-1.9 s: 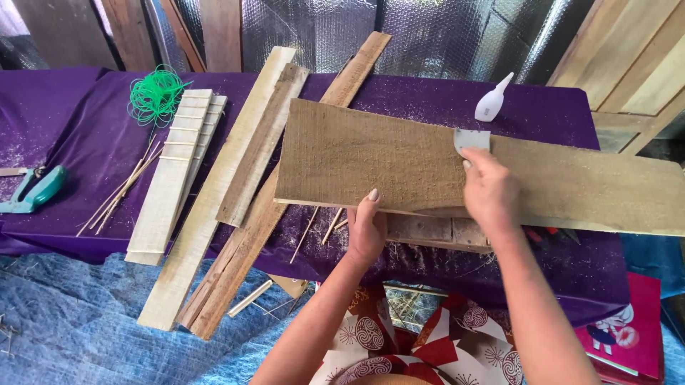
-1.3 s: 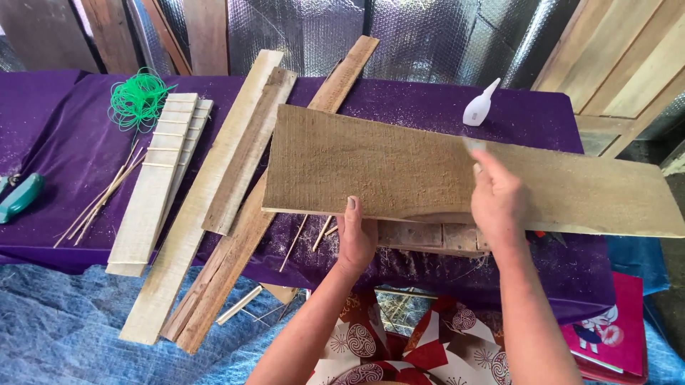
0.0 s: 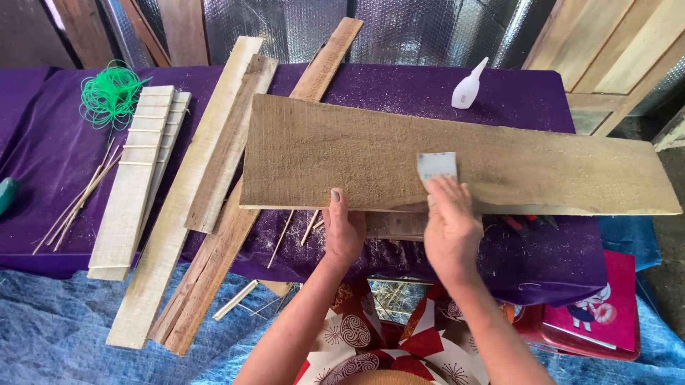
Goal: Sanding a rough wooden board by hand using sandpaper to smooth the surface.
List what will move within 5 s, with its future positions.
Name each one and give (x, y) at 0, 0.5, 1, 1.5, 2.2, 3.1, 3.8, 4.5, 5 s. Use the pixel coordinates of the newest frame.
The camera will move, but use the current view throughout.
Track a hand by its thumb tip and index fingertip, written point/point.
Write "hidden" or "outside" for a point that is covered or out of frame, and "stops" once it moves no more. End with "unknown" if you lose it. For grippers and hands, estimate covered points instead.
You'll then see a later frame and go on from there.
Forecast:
wide brown wooden board: (455, 166) (455, 166) (471, 170) (469, 168) (469, 172) (470, 169) (470, 174) (468, 173) (463, 172)
small piece of sandpaper: (437, 168) (421, 164) (415, 155) (410, 147) (378, 169) (374, 168) (372, 185) (370, 196) (363, 189)
left hand: (345, 192)/(345, 187) (346, 196)/(345, 187) (252, 191)/(266, 161) (248, 183)/(245, 157) (238, 180)/(236, 146) (243, 184)/(241, 154) (244, 182)/(244, 150) (242, 180)/(244, 148) (238, 179)/(242, 147)
right hand: (432, 196)/(421, 179) (428, 196)/(419, 178) (419, 184)/(411, 168) (412, 185)/(400, 168) (389, 199)/(375, 185) (391, 196)/(377, 183) (394, 215)/(380, 202) (399, 217)/(385, 204) (392, 218)/(377, 204)

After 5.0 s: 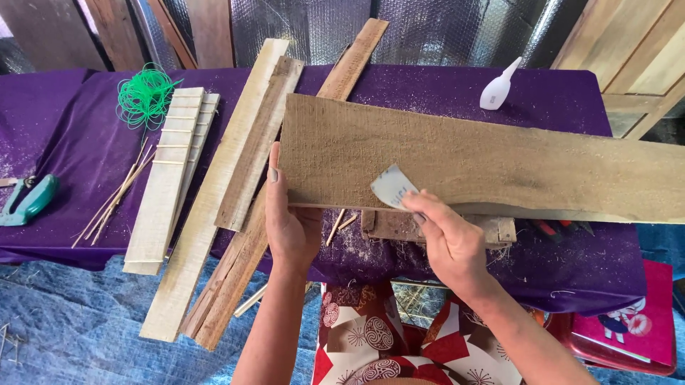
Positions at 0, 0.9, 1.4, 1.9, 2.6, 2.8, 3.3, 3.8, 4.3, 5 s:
small piece of sandpaper: (393, 187) (397, 160) (398, 150) (414, 168) (386, 175) (386, 163) (404, 150) (388, 156) (338, 180) (351, 156)
left hand: (272, 175)/(274, 144) (278, 178)/(279, 148) (276, 170)/(277, 139) (276, 171)/(277, 139) (269, 175)/(278, 143) (266, 176)/(278, 143) (260, 177)/(281, 142) (257, 177)/(284, 138) (259, 179)/(283, 140) (260, 177)/(308, 149)
right hand: (421, 216)/(407, 202) (430, 190)/(415, 179) (428, 179)/(412, 169) (440, 201)/(429, 189) (396, 206)/(382, 195) (410, 196)/(398, 184) (417, 187)/(398, 174) (398, 187)/(379, 177) (359, 211)/(339, 199) (350, 193)/(334, 186)

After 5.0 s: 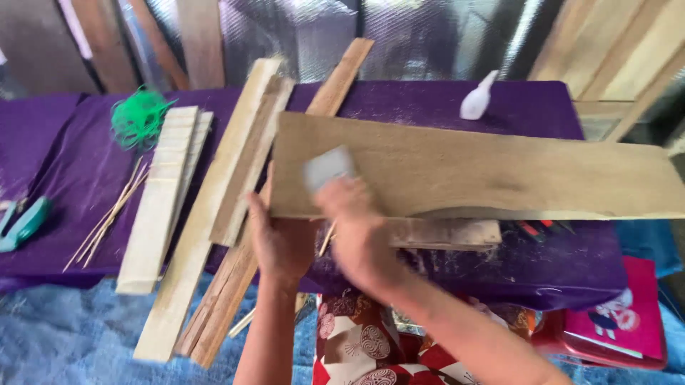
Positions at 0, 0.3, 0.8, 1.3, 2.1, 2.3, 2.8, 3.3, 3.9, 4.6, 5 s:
wide brown wooden board: (476, 176) (475, 188) (452, 183) (440, 193) (464, 197) (449, 198) (445, 198) (436, 197) (435, 197) (436, 197) (441, 198)
small piece of sandpaper: (329, 170) (331, 168) (512, 186) (518, 189) (419, 190) (425, 191) (665, 185) (644, 200) (609, 198) outside (511, 149)
left hand: (243, 194)/(289, 165) (258, 216)/(308, 174) (362, 200)/(372, 198) (345, 215)/(351, 206) (368, 267)/(373, 253) (412, 199)/(412, 165) (433, 201)/(423, 172) stops
right hand: (330, 205)/(314, 200) (338, 207)/(319, 192) (513, 220)/(504, 200) (514, 225)/(507, 213) (417, 221)/(406, 207) (421, 225)/(415, 212) (657, 224)/(637, 210) (656, 230)/(645, 219) (625, 231)/(610, 220) outside/(661, 173) (533, 173)/(511, 169)

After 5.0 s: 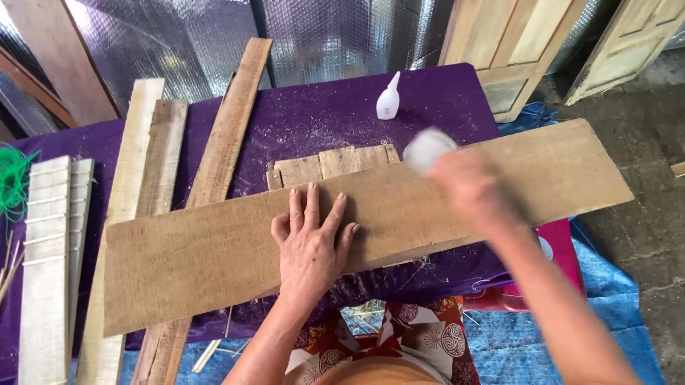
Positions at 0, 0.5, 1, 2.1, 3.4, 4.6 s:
wide brown wooden board: (369, 219) (363, 220) (356, 223) (372, 219) (360, 224) (359, 223)
small piece of sandpaper: (429, 151) (442, 146) (526, 141) (500, 161) (420, 212) (476, 216)
left hand: (355, 228)/(343, 197) (355, 228)/(342, 198) (353, 227)/(343, 198) (353, 246)/(344, 222) (351, 262)/(348, 246) (352, 261)/(348, 245)
right hand: (453, 172)/(433, 171) (471, 174)/(453, 162) (535, 173)/(522, 157) (504, 187)/(491, 178) (442, 241)/(429, 227) (507, 239)/(494, 228)

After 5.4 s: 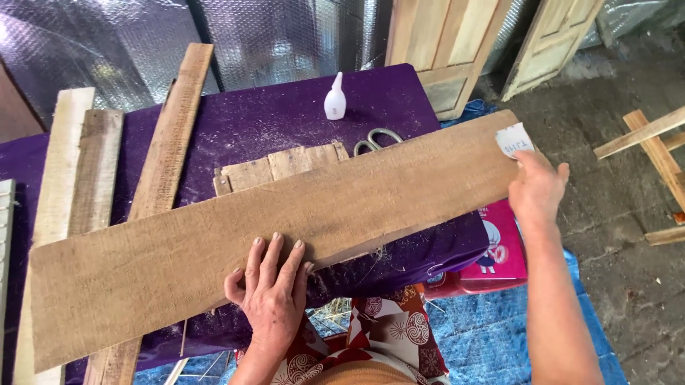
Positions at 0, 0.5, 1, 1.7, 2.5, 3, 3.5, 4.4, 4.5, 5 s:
wide brown wooden board: (305, 222) (299, 226) (297, 222) (301, 226) (288, 231) (292, 221) (289, 224) (298, 222) (296, 225) (308, 221)
small piece of sandpaper: (515, 141) (480, 123) (416, 129) (414, 133) (375, 164) (343, 219) (278, 219) (249, 231) (333, 181) (268, 223)
left hand: (305, 262)/(298, 245) (305, 262)/(298, 245) (304, 261)/(298, 244) (305, 261)/(297, 248) (219, 320)/(214, 306) (195, 280)/(192, 273) (190, 281)/(187, 271) (189, 281)/(191, 272) (194, 280)/(195, 274) (200, 281)/(198, 274)
right hand: (518, 178)/(505, 159) (490, 151)/(476, 138) (432, 153)/(433, 145) (433, 163)/(422, 152) (400, 188)/(394, 174) (362, 240)/(351, 234) (305, 256)/(287, 250) (282, 265)/(262, 258) (354, 218)/(338, 208) (289, 246)/(263, 247)

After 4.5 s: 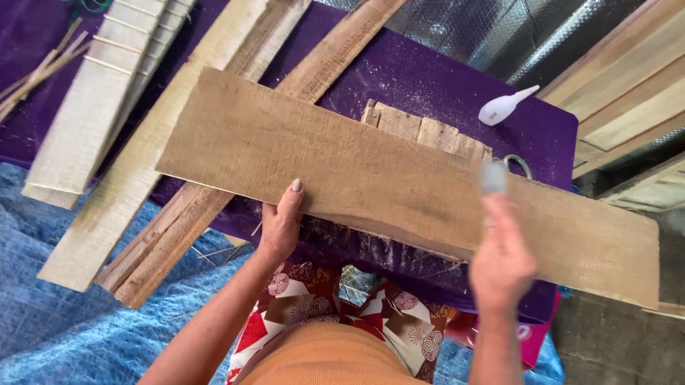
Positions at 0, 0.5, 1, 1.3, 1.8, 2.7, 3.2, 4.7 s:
wide brown wooden board: (414, 192) (417, 195) (415, 191) (419, 189) (420, 193) (435, 201) (470, 194) (505, 194)
small piece of sandpaper: (493, 179) (406, 176) (558, 186) (439, 152) (537, 157) (518, 314) (560, 303) (567, 225)
left hand: (302, 179)/(297, 175) (297, 183)/(291, 175) (298, 188)/(289, 172) (299, 185)/(291, 175) (297, 186)/(289, 177) (285, 185)/(272, 193) (363, 190)/(351, 183) (356, 184)/(360, 199)
right hand: (485, 223)/(481, 205) (407, 207)/(389, 193) (548, 214)/(549, 195) (441, 190)/(422, 172) (525, 193)/(519, 167) (517, 295)/(514, 287) (572, 282)/(571, 278) (582, 231)/(594, 240)

